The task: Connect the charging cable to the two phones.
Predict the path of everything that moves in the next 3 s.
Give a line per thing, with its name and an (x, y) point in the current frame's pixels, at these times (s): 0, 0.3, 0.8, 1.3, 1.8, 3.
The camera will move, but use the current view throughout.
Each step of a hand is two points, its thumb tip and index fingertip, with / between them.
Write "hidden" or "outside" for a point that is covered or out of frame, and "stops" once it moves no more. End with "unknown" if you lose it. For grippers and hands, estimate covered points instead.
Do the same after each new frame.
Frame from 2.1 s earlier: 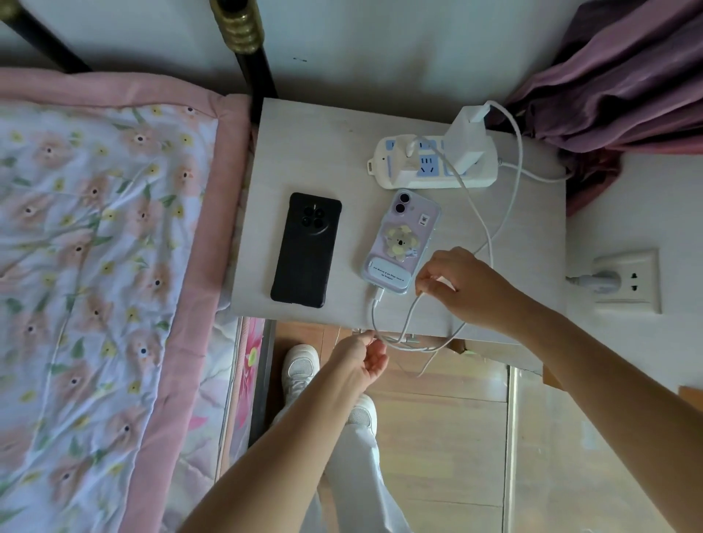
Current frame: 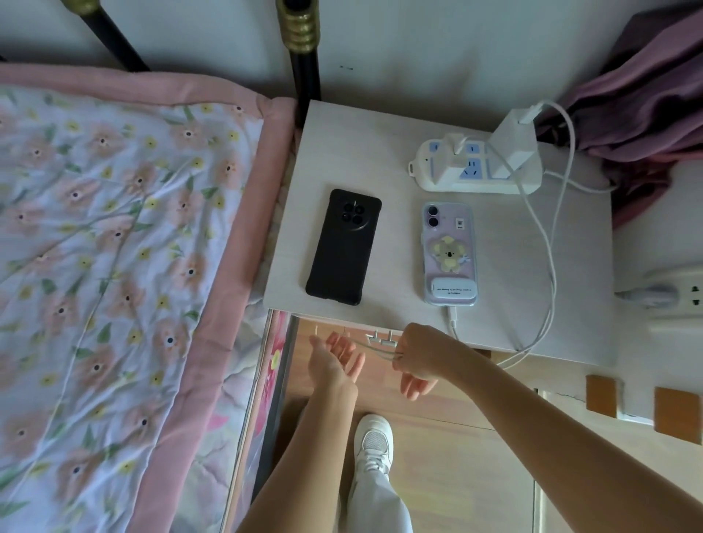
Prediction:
white charging cable: (379, 352) (460, 424) (396, 436) (376, 390) (389, 384) (395, 384)
left hand: (319, 333)/(343, 334) (325, 341)/(340, 344) (385, 431)/(388, 441) (328, 314)/(339, 326) (326, 314)/(333, 328) (327, 311)/(333, 325)
right hand: (402, 361)/(404, 372) (367, 376)/(376, 349) (344, 321)/(327, 337) (351, 309)/(344, 315) (337, 240)/(353, 187) (337, 250)/(348, 196)

